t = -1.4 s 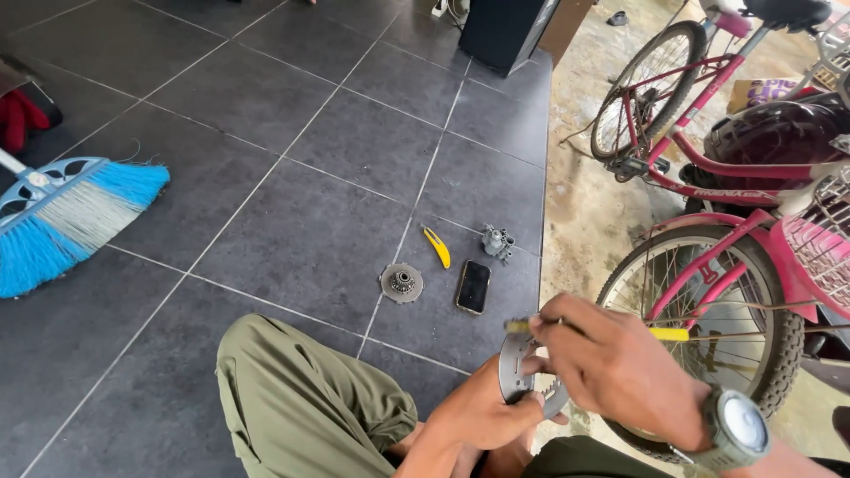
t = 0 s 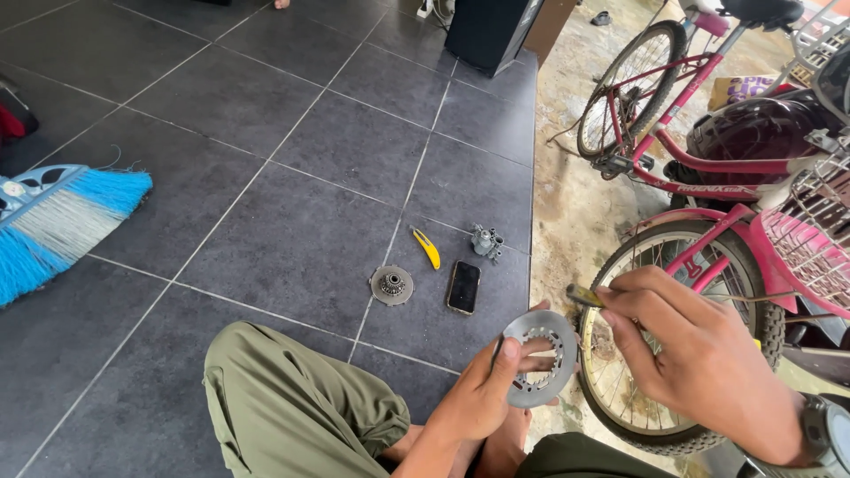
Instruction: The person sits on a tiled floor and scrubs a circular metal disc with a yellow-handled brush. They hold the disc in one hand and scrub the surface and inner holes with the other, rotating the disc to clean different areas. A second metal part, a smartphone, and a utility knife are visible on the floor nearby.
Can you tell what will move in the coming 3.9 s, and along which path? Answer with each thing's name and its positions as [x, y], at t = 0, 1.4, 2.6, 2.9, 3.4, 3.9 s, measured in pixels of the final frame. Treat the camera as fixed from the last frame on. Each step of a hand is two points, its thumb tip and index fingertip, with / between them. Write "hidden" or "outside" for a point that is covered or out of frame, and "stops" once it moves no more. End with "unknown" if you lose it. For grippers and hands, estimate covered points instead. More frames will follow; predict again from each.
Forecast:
silver metal disc with toothed center hole: [535, 358] [522, 354] [515, 356] [513, 339] [528, 334] [537, 350]
yellow-handled brush: [661, 320] [564, 358] [594, 311] [580, 311] [590, 305] [588, 314]
left hand: [514, 339]/[545, 304] [495, 330]/[531, 296] [453, 333]/[526, 291] [480, 320]/[502, 285] [485, 317]/[512, 305] [484, 322]/[534, 298]
right hand: [606, 320]/[608, 308] [516, 357]/[533, 367] [556, 309]/[557, 292] [545, 314]/[551, 284] [560, 308]/[561, 277] [554, 317]/[551, 290]

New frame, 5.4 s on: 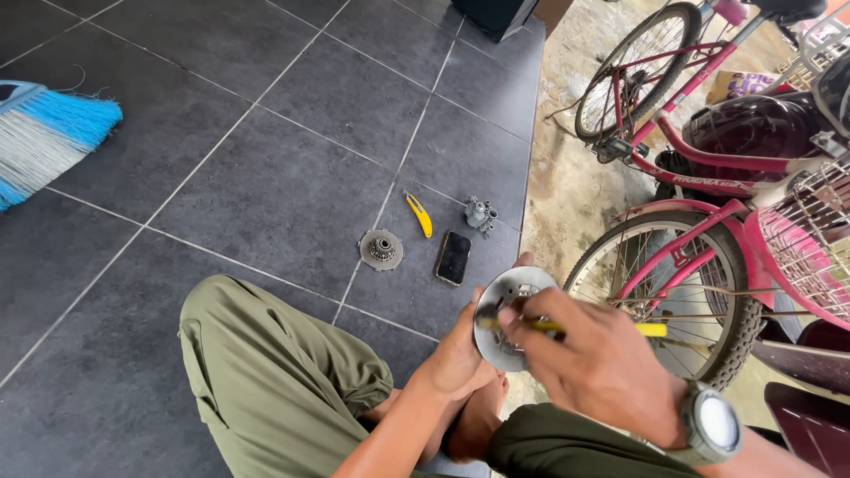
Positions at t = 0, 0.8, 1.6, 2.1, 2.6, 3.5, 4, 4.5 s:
silver metal disc with toothed center hole: [518, 319] [516, 329] stops
yellow-handled brush: [574, 327] [580, 322] [565, 338] [575, 328] [567, 335] [559, 348] [582, 321] [564, 344]
left hand: [482, 290]/[530, 259] [494, 296]/[546, 272] [487, 297]/[549, 276] [489, 295]/[549, 281] [487, 296]/[547, 272] stops
right hand: [525, 336]/[511, 316] [534, 333]/[517, 314] [522, 354]/[506, 333] [529, 340]/[514, 320] [524, 349]/[510, 331] [523, 354]/[508, 341] [537, 333]/[519, 310] [527, 358]/[506, 335]

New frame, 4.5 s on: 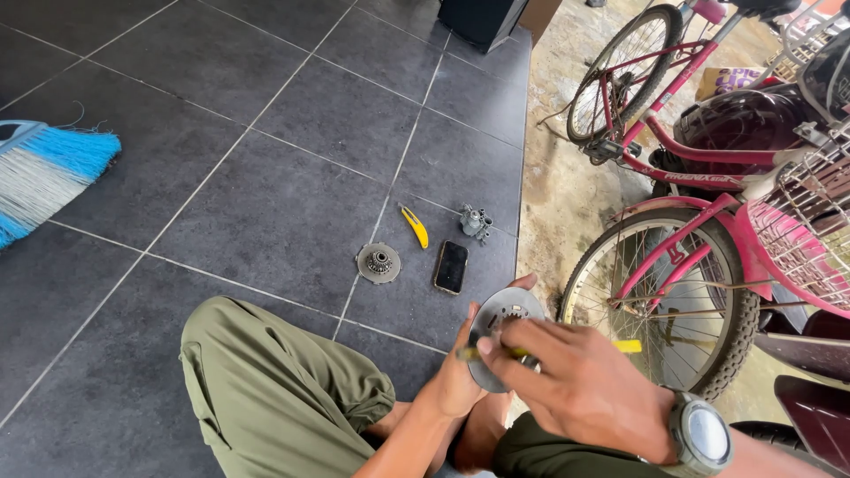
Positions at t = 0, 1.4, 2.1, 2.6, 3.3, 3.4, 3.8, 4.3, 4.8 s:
yellow-handled brush: [550, 351] [557, 345] [556, 345] [563, 337] [562, 331] [545, 352] [550, 346] [567, 320] [561, 301]
left hand: [477, 304]/[534, 280] [479, 311]/[535, 283] [482, 312]/[536, 284] [489, 316]/[536, 284] [489, 320]/[540, 284] [496, 320]/[543, 283] [481, 307]/[536, 284] [487, 306]/[547, 294] [483, 304]/[558, 345]
right hand: [514, 366]/[493, 345] [514, 362]/[509, 347] [517, 364]/[503, 344] [520, 358]/[501, 325] [517, 348]/[504, 323] [505, 364]/[498, 345] [511, 366]/[495, 344] [521, 342]/[508, 324] [520, 328]/[515, 327]

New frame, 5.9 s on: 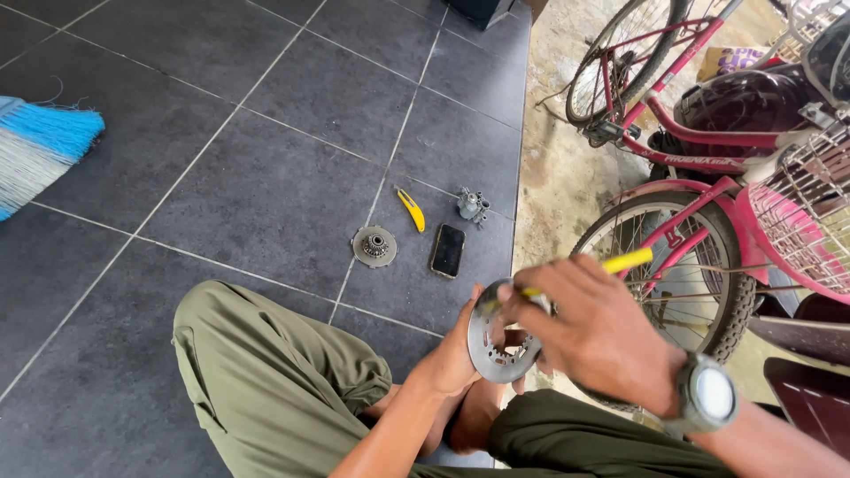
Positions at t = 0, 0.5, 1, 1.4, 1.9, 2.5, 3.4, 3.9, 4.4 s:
silver metal disc with toothed center hole: [506, 331] [503, 322] [516, 327] [515, 306] [541, 299] [543, 321] [529, 304] stops
yellow-handled brush: [566, 281] [549, 300] [588, 268] [581, 271] [602, 258] [595, 266] [587, 273] [583, 276] [575, 291]
left hand: [485, 288]/[548, 288] [474, 285]/[536, 265] [460, 288]/[548, 280] [490, 286]/[508, 267] [505, 303]/[533, 282] [526, 321]/[557, 299] [523, 321]/[528, 262] [524, 325]/[529, 266] [522, 327]/[528, 270]
right hand: [522, 305]/[510, 299] [516, 330]/[499, 319] [548, 277]/[538, 262] [540, 275]/[543, 241] [562, 260]/[569, 258] [548, 278]/[553, 245] [543, 282]/[538, 277] [533, 291]/[531, 290] [529, 301]/[527, 299]

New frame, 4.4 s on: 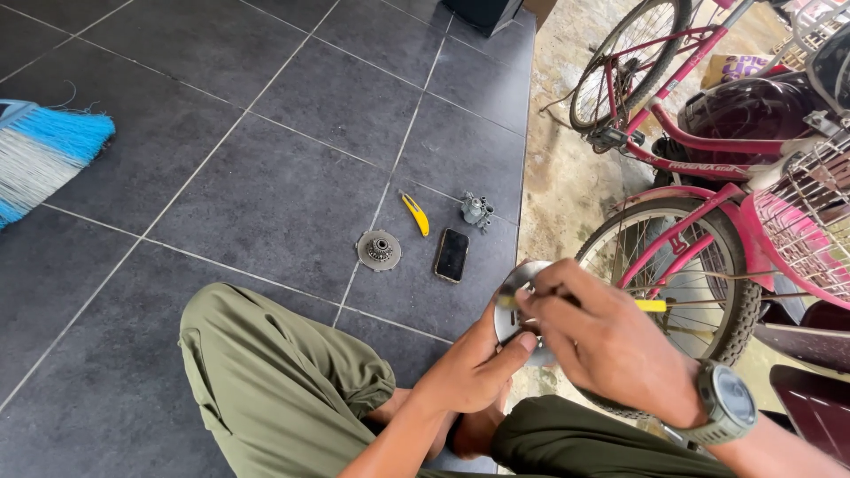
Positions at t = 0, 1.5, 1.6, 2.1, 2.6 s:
yellow-handled brush: [582, 303] [600, 283] [589, 300] [588, 299] [593, 293]
left hand: [528, 337]/[534, 281] [528, 335]/[535, 268] [530, 336]/[532, 270] [529, 335]/[524, 264] [530, 342]/[525, 265]
right hand: [535, 312]/[533, 310] [543, 291]/[550, 293] [540, 301]/[540, 301] [536, 305]/[545, 310] [548, 295]/[546, 288]

